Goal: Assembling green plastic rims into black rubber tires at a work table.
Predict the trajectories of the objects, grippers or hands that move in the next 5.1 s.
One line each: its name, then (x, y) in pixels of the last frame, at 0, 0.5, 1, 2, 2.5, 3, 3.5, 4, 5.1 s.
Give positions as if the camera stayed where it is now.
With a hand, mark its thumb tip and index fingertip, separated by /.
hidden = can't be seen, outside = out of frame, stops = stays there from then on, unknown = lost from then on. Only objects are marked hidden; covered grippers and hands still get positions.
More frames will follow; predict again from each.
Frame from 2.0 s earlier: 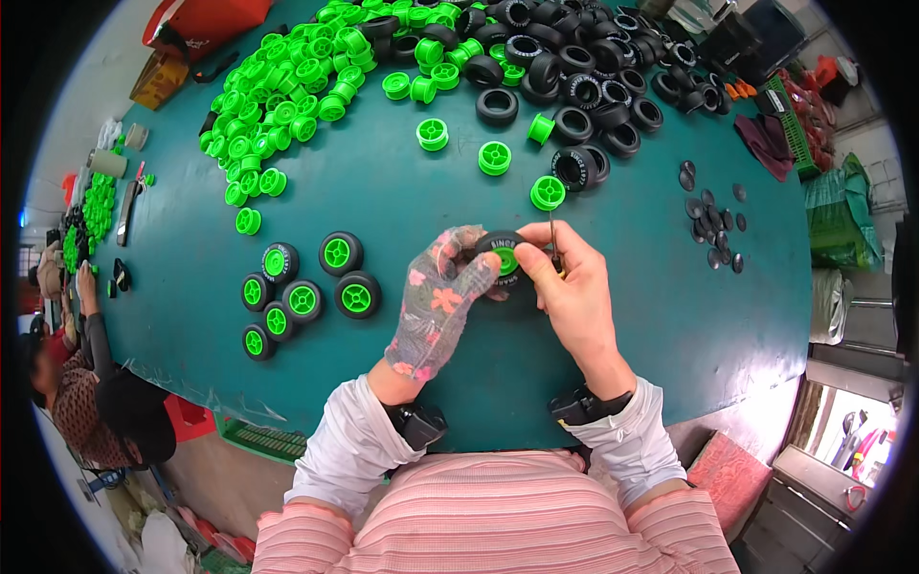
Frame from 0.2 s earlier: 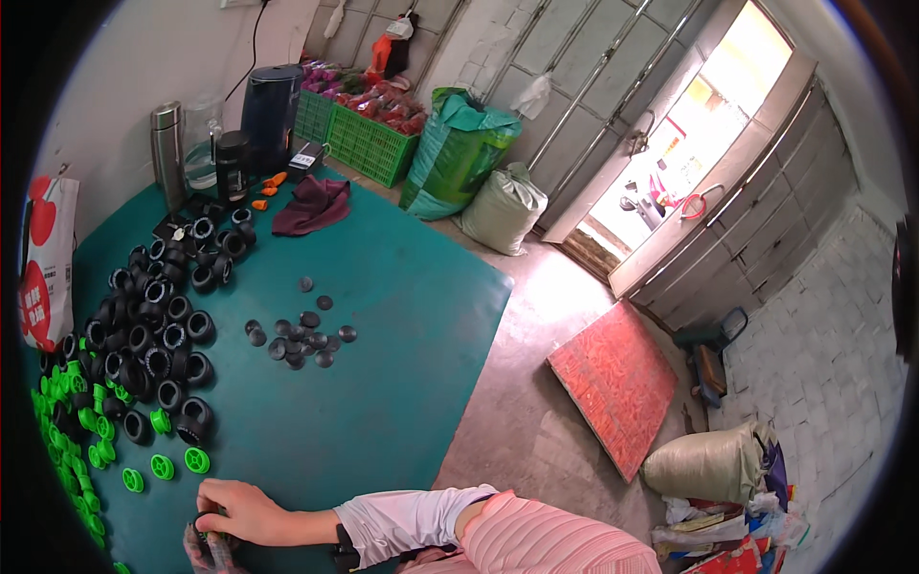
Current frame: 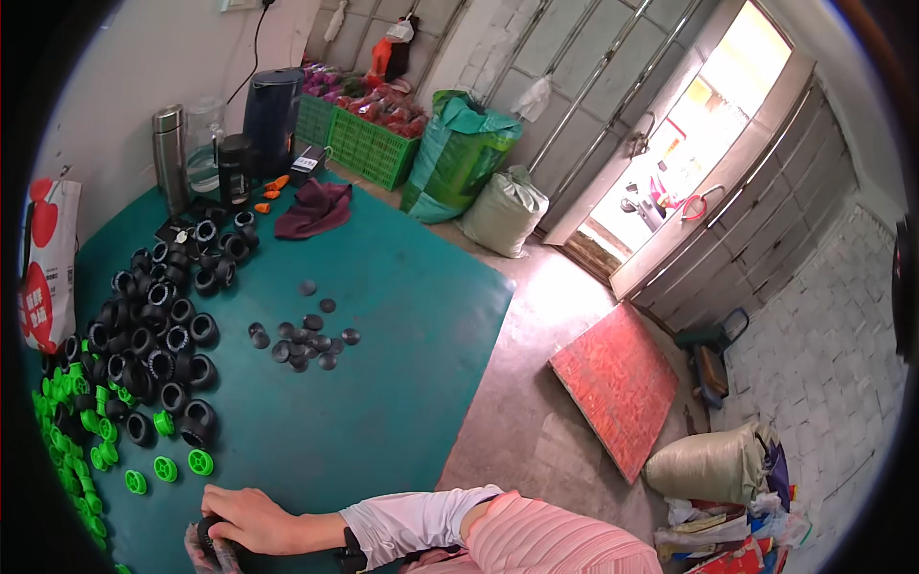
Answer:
black toy wheel with green rim: (213, 531) (211, 530) (228, 515) (220, 524) (225, 520) (229, 520) (225, 519) (208, 531) (220, 529)
small yellow-handled screwdriver: hidden hidden (239, 486) (239, 493) (239, 485) (236, 488) (240, 494) (223, 512) (230, 520)
left hand: (218, 534)/(205, 519) (206, 535)/(194, 520) (226, 527)/(213, 508) (214, 528)/(206, 512) (215, 529)/(211, 512) (216, 528)/(213, 513) (216, 529)/(212, 510) (209, 533)/(189, 505) (226, 526)/(198, 508)
right hand: (216, 529)/(215, 511) (219, 532)/(214, 512) (223, 506)/(230, 502) (228, 519)/(228, 507) (224, 507)/(226, 500) (224, 511)/(227, 502) (228, 517)/(216, 503) (228, 513)/(229, 512) (234, 522)/(243, 522)

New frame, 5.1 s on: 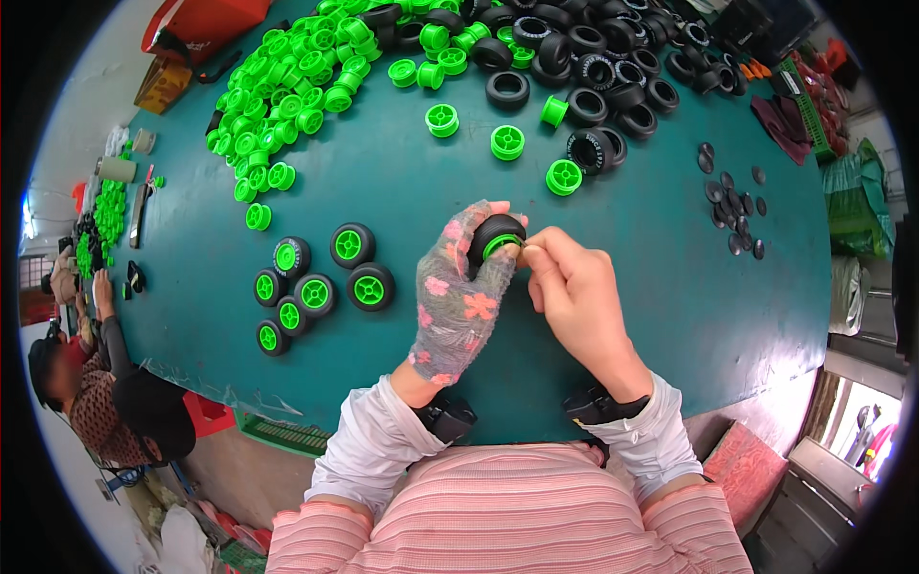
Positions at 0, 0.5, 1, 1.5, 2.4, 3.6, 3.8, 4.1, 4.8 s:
black toy wheel with green rim: (500, 244) (497, 247) (502, 253) (503, 251) (514, 240) (511, 250) (519, 245) (522, 247) (527, 253)
small yellow-handled screwdriver: (524, 248) (516, 246) (514, 256) (521, 251) (534, 242) (570, 247) (576, 248) (586, 249) (577, 251)
left hand: (512, 248)/(501, 206) (508, 253)/(501, 211) (517, 266)/(513, 221) (517, 260)/(514, 220) (524, 255)/(514, 198) (517, 249)/(516, 211) (516, 238)/(523, 205) (514, 244)/(519, 220) (517, 247)/(513, 226)
right hand: (526, 254)/(535, 264) (530, 259)/(534, 250) (530, 268)/(525, 235) (535, 265)/(530, 227) (539, 251)/(542, 214) (533, 262)/(534, 224) (536, 245)/(547, 220) (541, 237)/(544, 230) (535, 250)/(545, 224)

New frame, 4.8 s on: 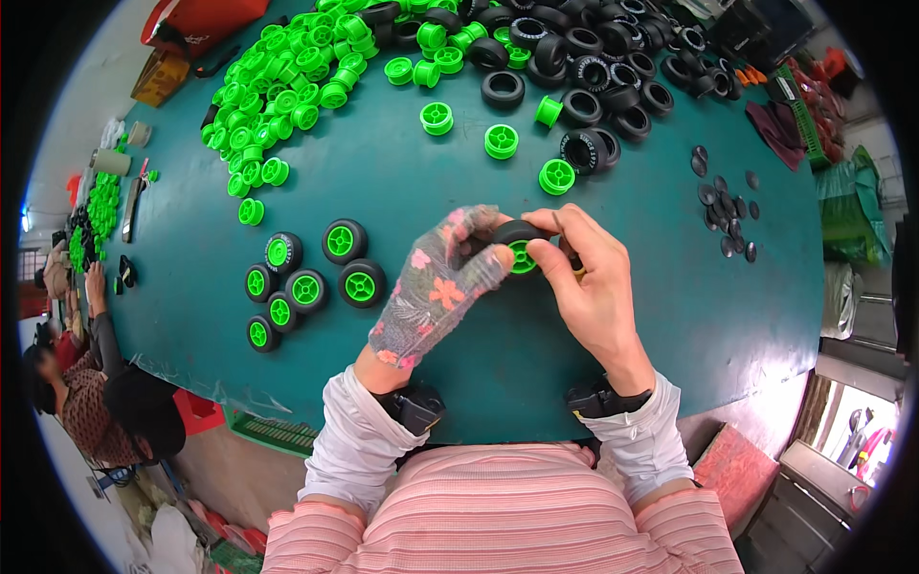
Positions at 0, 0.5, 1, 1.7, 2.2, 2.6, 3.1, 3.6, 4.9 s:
black toy wheel with green rim: (520, 251) (513, 245) (543, 235) (538, 229) (538, 230) (546, 230) (541, 242) (524, 230) (529, 246)
left hand: (510, 245)/(506, 224) (501, 231)/(503, 222) (518, 245)/(516, 221) (530, 234)/(527, 209) (527, 238)/(516, 212) (529, 242)/(516, 215) (533, 241)/(528, 219) (497, 226)/(505, 214) (507, 232)/(516, 231)
right hand: (527, 248)/(538, 223) (524, 249)/(529, 224) (547, 235)/(542, 214) (556, 232)/(554, 195) (557, 228)/(553, 197) (567, 230)/(560, 199) (557, 237)/(549, 205) (548, 230)/(540, 223) (544, 221)/(532, 221)

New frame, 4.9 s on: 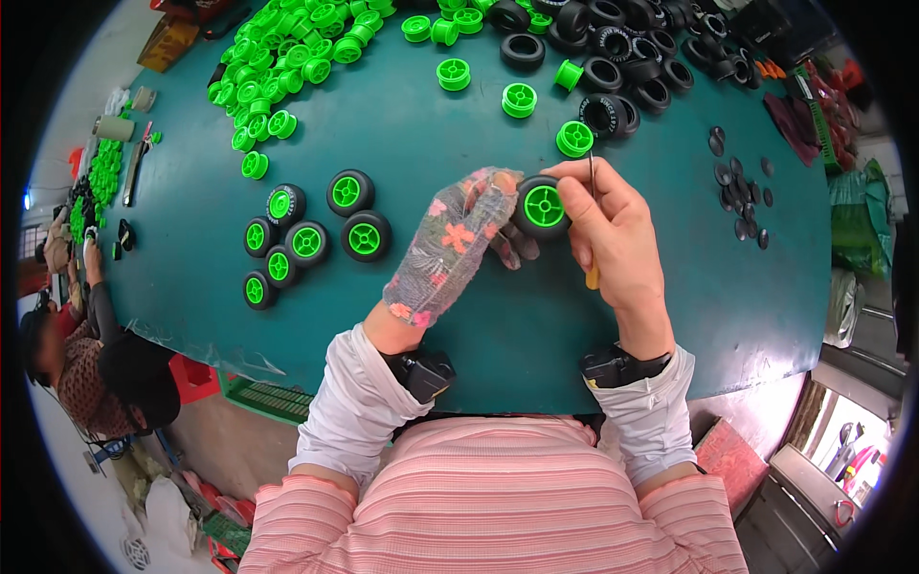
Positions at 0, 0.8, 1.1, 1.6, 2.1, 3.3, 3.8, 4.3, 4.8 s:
black toy wheel with green rim: (543, 207) (519, 183) (517, 189) (479, 205) (441, 181) stops
small yellow-handled screwdriver: (593, 227) (605, 230) (600, 223) hidden hidden (593, 212) (595, 210) (597, 207) (596, 199)
green plastic rim: (574, 139) (574, 139) (574, 139) (574, 141) (602, 189) (531, 192) (521, 182) (529, 190) (548, 197)
black rubber tire: (600, 116) (600, 116) (600, 116) (600, 116) (604, 130) (527, 191) (531, 194) (530, 186) (543, 193)
left hand: (522, 187)/(529, 190) (514, 184)/(530, 154) (467, 158)/(544, 196) (474, 184)/(461, 171) (586, 159)/(613, 112) (533, 195)/(536, 166) (528, 196)/(526, 160) (537, 206)/(517, 172) (543, 205)/(526, 176)
right hand: (561, 180)/(547, 180) (581, 175)/(560, 181) (565, 186)/(553, 186) (563, 169)/(580, 129) (593, 204)/(613, 178) (536, 220)/(556, 177) (538, 220)/(548, 185) (542, 198)/(554, 177) (550, 185)/(556, 177)

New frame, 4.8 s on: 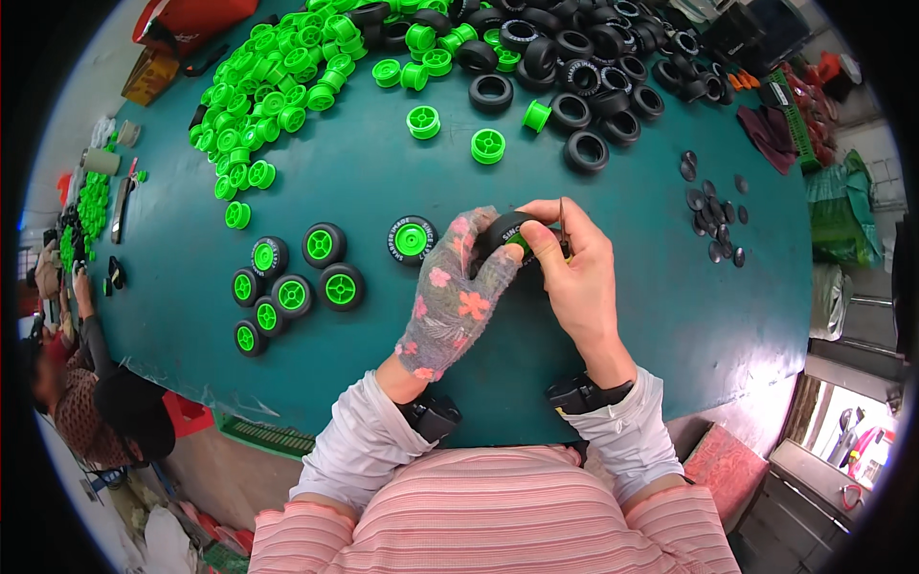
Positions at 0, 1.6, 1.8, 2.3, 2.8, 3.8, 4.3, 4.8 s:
green plastic rim: (517, 245) (505, 252) (488, 237) (499, 244) (502, 254) (503, 247) (508, 239) (505, 237)
black rubber tire: (513, 240) (499, 246) (488, 232) (499, 240) (501, 249) (502, 244) (508, 236) (505, 235)
left hand: (513, 251)/(497, 221) (506, 255)/(493, 220) (496, 238)/(484, 209) (498, 248)/(488, 212) (500, 250)/(492, 217) (495, 240)/(489, 214) (493, 236)/(489, 212) (494, 232)/(502, 217)

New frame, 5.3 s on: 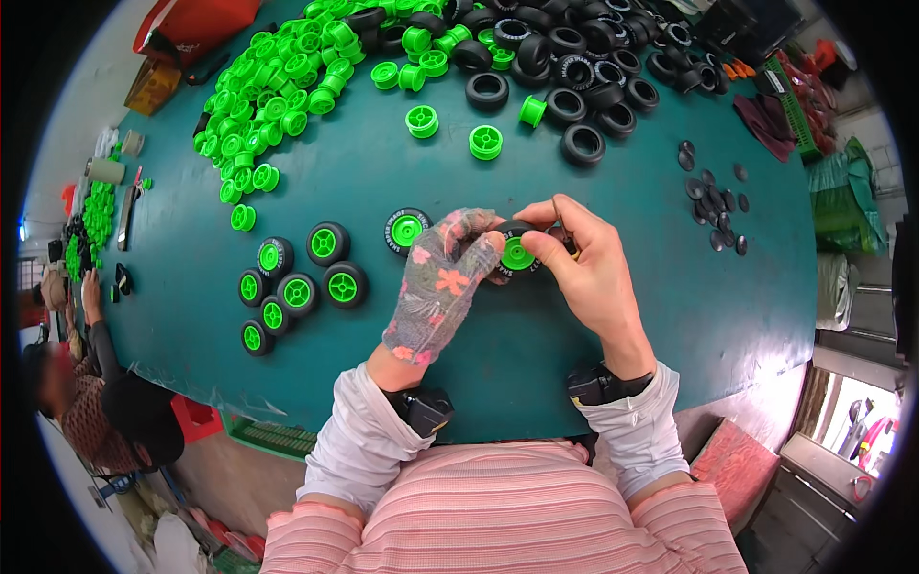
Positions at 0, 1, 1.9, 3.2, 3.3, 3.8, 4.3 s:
small yellow-handled screwdriver: (567, 241) (564, 250) (514, 234) hidden hidden hidden (515, 234)
green plastic rim: (515, 251) (493, 220) (487, 233) (494, 241) (493, 244) (500, 238) (497, 232)
black rubber tire: (515, 248) (498, 233) (484, 227) (493, 235) (493, 239) (497, 234) (493, 230)
left hand: (499, 233)/(502, 223) (487, 230)/(507, 212) (500, 234)/(491, 192) (504, 243)/(500, 204) (506, 246)/(503, 208) (513, 246)/(504, 199) (509, 237)/(501, 198)
right hand: (524, 233)/(524, 221) (525, 225)/(527, 210) (516, 241)/(527, 253) (520, 249)/(518, 213) (522, 254)/(516, 219) (526, 245)/(526, 218) (524, 237)/(527, 213)

